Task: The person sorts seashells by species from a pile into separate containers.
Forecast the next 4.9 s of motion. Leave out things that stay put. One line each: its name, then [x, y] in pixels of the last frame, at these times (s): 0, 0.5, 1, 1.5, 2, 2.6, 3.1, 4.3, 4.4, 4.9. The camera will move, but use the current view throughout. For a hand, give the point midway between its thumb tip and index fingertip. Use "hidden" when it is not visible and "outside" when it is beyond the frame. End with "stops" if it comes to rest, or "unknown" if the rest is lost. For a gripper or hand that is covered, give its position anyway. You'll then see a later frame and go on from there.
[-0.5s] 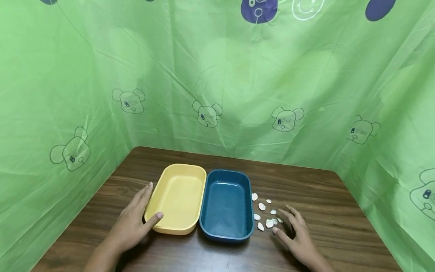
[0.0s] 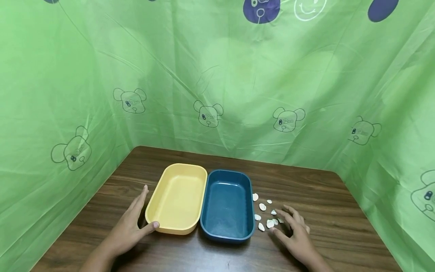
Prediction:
white seashell: [270, 224] [270, 224] [270, 224] [269, 224] [269, 224] [273, 220] [277, 211] [256, 188] [253, 187] [246, 187]
right hand: [272, 222] [268, 225] [267, 226] [268, 226] [268, 227] [272, 224] [277, 214] [254, 190] [252, 189] [245, 189]

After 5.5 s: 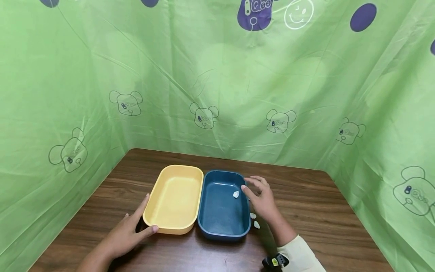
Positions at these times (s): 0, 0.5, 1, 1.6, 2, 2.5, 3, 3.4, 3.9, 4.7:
right hand: [242, 185] [247, 184] [252, 185] [257, 188] [258, 195] [260, 201] [257, 206] [256, 209] [256, 210] [258, 205]

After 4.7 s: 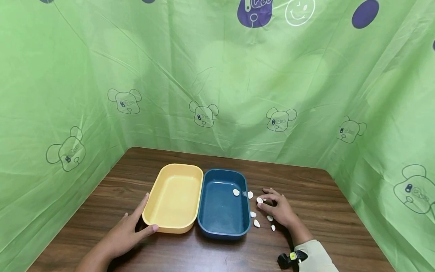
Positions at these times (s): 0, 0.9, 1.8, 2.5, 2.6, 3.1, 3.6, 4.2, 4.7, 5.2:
white seashell: [260, 200] [259, 192] [249, 190] [242, 190] [242, 190] [238, 203] stops
right hand: [258, 204] [257, 195] [246, 192] [240, 193] [239, 193] [241, 192] [246, 188] [252, 187] [253, 190] [251, 195]

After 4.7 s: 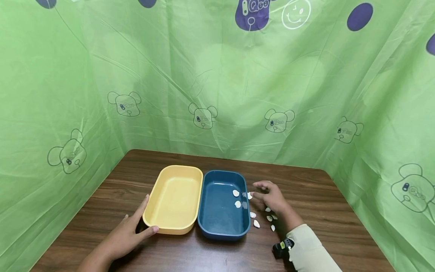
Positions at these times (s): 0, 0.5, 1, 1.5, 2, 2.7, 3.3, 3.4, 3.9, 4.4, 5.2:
white seashell: [249, 196] [249, 196] [250, 195] [250, 195] [250, 194] [252, 191] [257, 187] [257, 185] [256, 183] [248, 184] [238, 189]
right hand: [252, 191] [250, 196] [249, 198] [249, 198] [249, 197] [252, 195] [255, 189] [256, 189] [254, 186] [246, 188] [236, 192]

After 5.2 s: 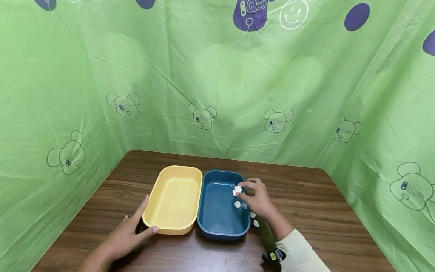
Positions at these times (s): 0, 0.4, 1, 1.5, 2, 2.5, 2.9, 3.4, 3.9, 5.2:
white seashell: [238, 189] [231, 201] stops
right hand: [236, 192] [234, 190] [243, 183] [249, 182] [258, 189] [260, 200] [259, 211] [259, 219] [256, 225] [254, 227]

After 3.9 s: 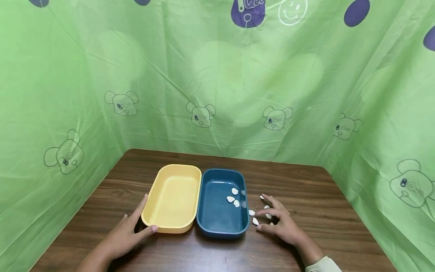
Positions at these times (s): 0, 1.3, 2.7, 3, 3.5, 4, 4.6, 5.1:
pointed white seashell: [256, 221] [255, 222] [256, 221] [257, 220] [260, 214] [264, 203] [256, 194] [246, 193]
right hand: [255, 223] [254, 226] [254, 225] [256, 225] [258, 218] [263, 207] [255, 197] [244, 196]

